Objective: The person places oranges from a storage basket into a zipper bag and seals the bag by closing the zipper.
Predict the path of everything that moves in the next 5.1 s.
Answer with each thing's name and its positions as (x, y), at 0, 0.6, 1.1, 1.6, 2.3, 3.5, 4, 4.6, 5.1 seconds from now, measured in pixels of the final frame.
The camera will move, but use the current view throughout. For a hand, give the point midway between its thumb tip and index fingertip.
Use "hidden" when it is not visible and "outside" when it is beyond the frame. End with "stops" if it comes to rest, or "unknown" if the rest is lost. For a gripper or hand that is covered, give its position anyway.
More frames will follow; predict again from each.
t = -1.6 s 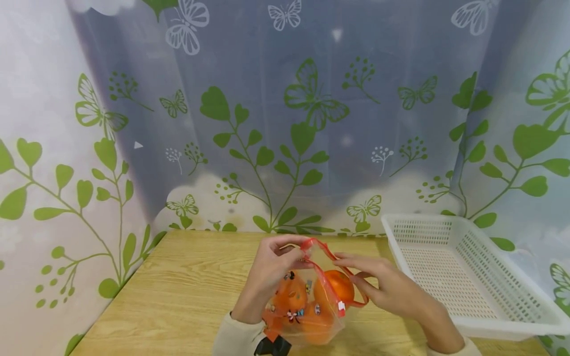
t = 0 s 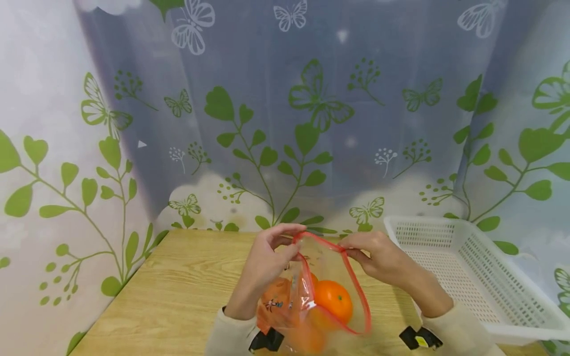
clear zipper bag with red seal: (313, 295) (322, 289) (324, 281) (316, 280) (317, 279) (314, 280) stops
orange: (332, 302) (342, 293) (339, 286) (311, 297) (307, 283) (301, 288) stops
left hand: (305, 234) (324, 267) (306, 286) (281, 251) (266, 237) (257, 237) (260, 237) stops
right hand: (338, 250) (348, 240) (353, 236) (367, 229) (382, 233) (344, 219) (282, 228) (266, 237) (269, 237)

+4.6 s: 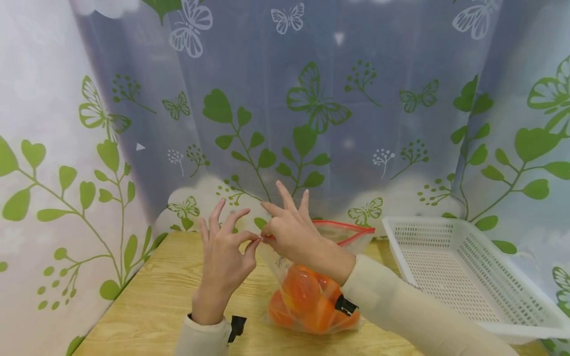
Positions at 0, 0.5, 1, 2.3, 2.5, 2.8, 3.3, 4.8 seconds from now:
left hand: (260, 238) (261, 239) (262, 240) (256, 239) (256, 238) (256, 239) (254, 238) (245, 238)
right hand: (265, 238) (268, 238) (272, 240) (283, 241) (285, 241) (287, 240) (291, 242) (316, 239)

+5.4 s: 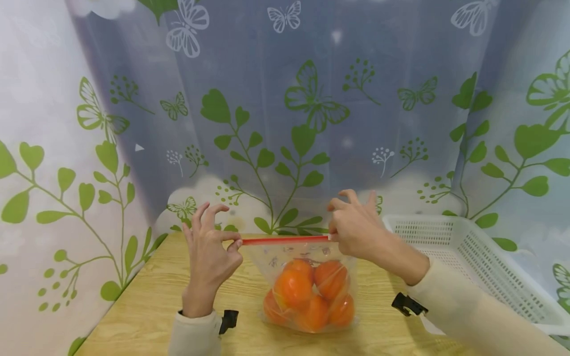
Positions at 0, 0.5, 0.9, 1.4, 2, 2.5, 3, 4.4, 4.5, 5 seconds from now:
orange: (293, 289) (292, 289) (292, 288) (290, 287) (289, 284) (289, 283) (291, 281) (294, 276) stops
left hand: (242, 238) (241, 238) (240, 238) (239, 238) (242, 234) (248, 229) (272, 249) (286, 262) (286, 262) (291, 257)
right hand: (330, 237) (343, 236) (352, 234) (357, 233) (357, 231) (357, 231) (357, 231) (332, 256) (331, 258) (330, 263)

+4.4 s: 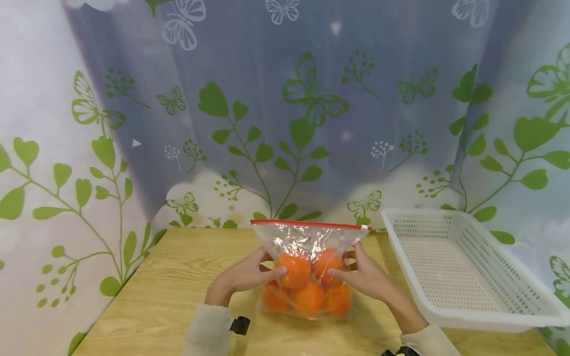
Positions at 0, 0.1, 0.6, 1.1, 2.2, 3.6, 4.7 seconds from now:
clear zipper bag with red seal: (308, 270) (308, 270) (308, 271) (308, 276) (306, 290) stops
orange: (293, 271) (293, 271) (294, 267) (296, 269) (293, 259) (286, 257) (287, 256)
left hand: (285, 257) (285, 257) (290, 253) (293, 260) (279, 253) (296, 272) (290, 270)
right hand: (331, 251) (331, 253) (329, 258) (332, 253) (331, 262) (322, 274) (320, 278)

